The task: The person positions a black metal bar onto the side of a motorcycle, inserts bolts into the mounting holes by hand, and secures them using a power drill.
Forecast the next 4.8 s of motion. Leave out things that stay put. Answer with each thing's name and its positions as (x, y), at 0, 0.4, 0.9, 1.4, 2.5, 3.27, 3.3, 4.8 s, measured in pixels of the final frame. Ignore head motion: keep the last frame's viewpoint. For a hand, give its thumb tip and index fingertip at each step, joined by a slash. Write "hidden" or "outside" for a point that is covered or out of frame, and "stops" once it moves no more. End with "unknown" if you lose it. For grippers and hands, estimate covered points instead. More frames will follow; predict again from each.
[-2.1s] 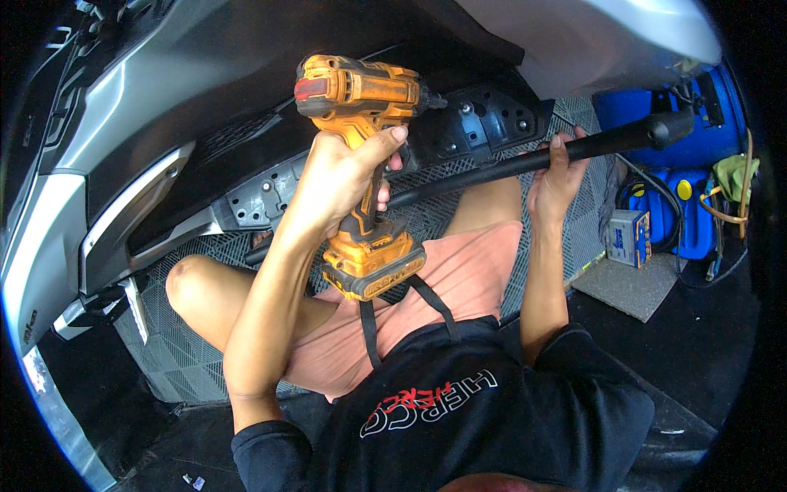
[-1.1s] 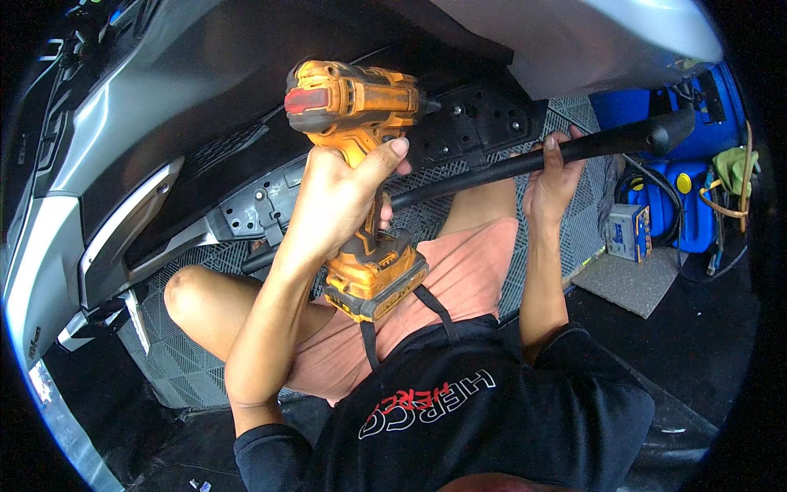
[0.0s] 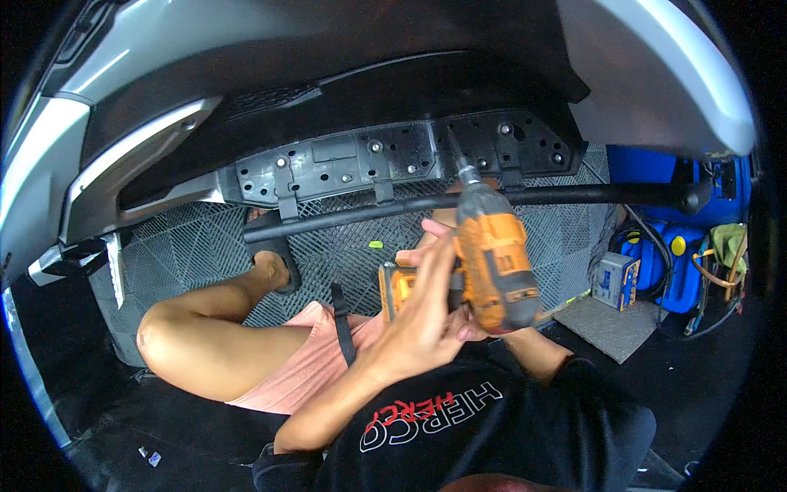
orange and black cordless drill: (482, 271) (496, 270) (496, 246) (480, 174) (437, 127) (440, 127) (439, 128) (468, 146)
left hand: (471, 315)/(454, 232) (403, 230)/(410, 215) (395, 168)/(419, 158) (400, 155)/(409, 145) (442, 167)/(420, 148) (500, 103)/(488, 89) (497, 102)/(484, 88) (489, 104)/(457, 66)
right hand: (459, 327)/(449, 222) (478, 309)/(469, 241) (473, 264)/(473, 250) (461, 186)/(456, 173) (448, 175)/(446, 157) (460, 123)/(461, 107) (459, 122)/(459, 106) (460, 152)/(462, 132)

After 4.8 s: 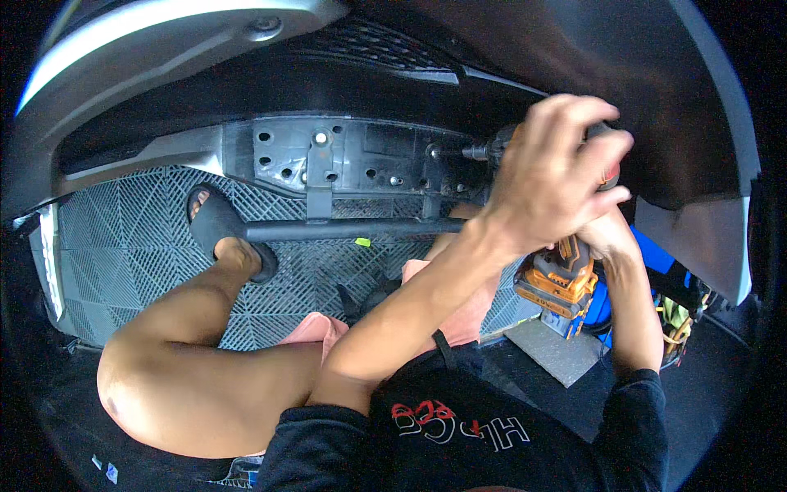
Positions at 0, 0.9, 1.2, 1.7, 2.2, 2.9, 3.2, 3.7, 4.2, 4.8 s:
orange and black cordless drill: (566, 203) (579, 181) (600, 219) (488, 167) (485, 139) (446, 119) (461, 117) (441, 118) (423, 122) (494, 134)
left hand: (614, 184)/(616, 142) (453, 136)/(470, 137) (457, 155)/(479, 150) (332, 138)/(362, 119) (331, 136)/(359, 126) (545, 68)/(490, 18) (551, 79)/(473, 4) (561, 73)/outside (534, 43)/outside (487, 7)/outside
right hand: (544, 200)/(539, 172) (560, 191)/(551, 177) (594, 232)/(574, 201) (452, 191)/(452, 163) (444, 174)/(451, 143) (580, 91)/(540, 81) (610, 82)/(566, 78) (559, 80)/(525, 76) (556, 69)/(506, 66) (448, 122)/(469, 124)

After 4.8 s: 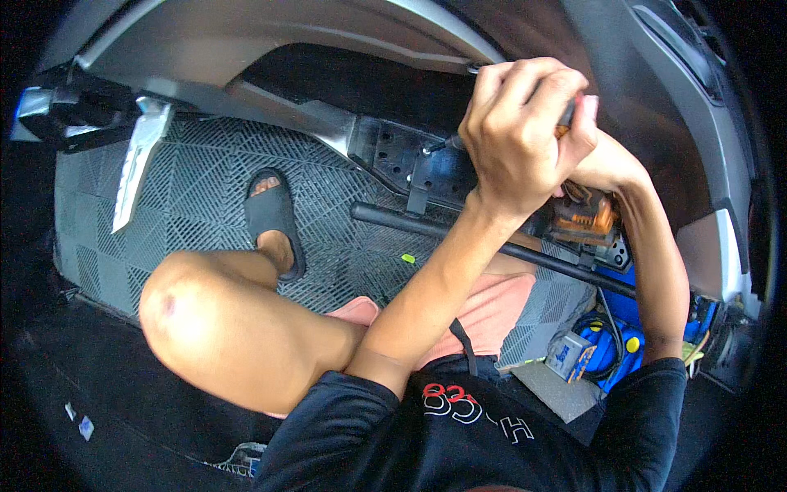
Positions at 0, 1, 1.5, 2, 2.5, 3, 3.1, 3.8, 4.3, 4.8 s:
orange and black cordless drill: (568, 166) (549, 147) (552, 143) (540, 146) (611, 216) (589, 229) (588, 232) (597, 214) (578, 225) (581, 226)
left hand: (585, 103)/(574, 85) (592, 126)/(582, 95) (581, 119)/(575, 89) (505, 144)/(471, 110) (587, 207)/(557, 157) (570, 203)/(557, 178) (571, 205)/(558, 181) (580, 198)/(566, 174) (641, 216)/(635, 206) (639, 217)/(634, 208)
right hand: (534, 158)/(543, 162) (577, 149)/(551, 135) (558, 144)/(530, 142) (531, 179)/(530, 155) (594, 243)/(597, 217) (573, 241)/(574, 224) (571, 243)/(573, 229) (582, 223)/(579, 223) (581, 224)/(579, 221) (584, 215)/(580, 212)

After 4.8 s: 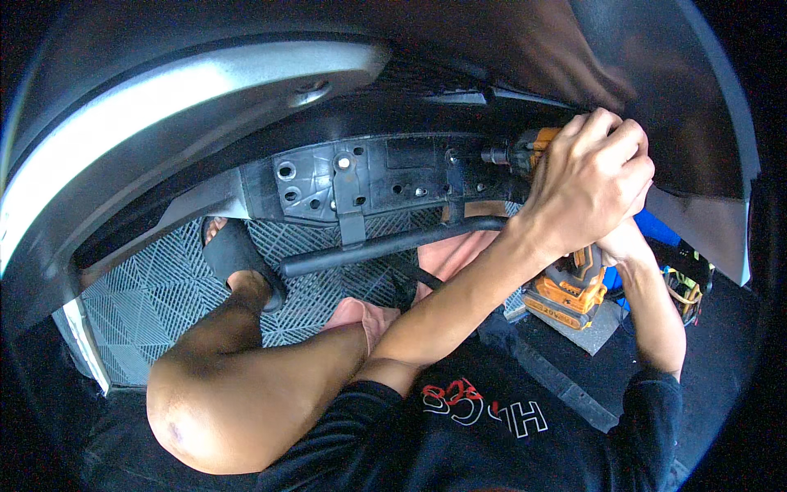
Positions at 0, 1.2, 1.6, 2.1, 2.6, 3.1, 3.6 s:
orange and black cordless drill: (566, 199) (565, 198) (568, 202) (569, 204) (571, 207) (563, 186) (529, 164)
left hand: (643, 187)/(635, 176) (641, 184)/(633, 172) (640, 178)/(634, 171) (640, 184)/(632, 173) (639, 178)/(638, 169) (491, 123)/(491, 131) (457, 152)/(458, 142)
right hand: (567, 181)/(562, 172) (572, 179)/(565, 168) (566, 181)/(560, 167) (570, 179)/(563, 164) (576, 177)/(569, 163) (552, 210)/(527, 184) (555, 197)/(527, 192)

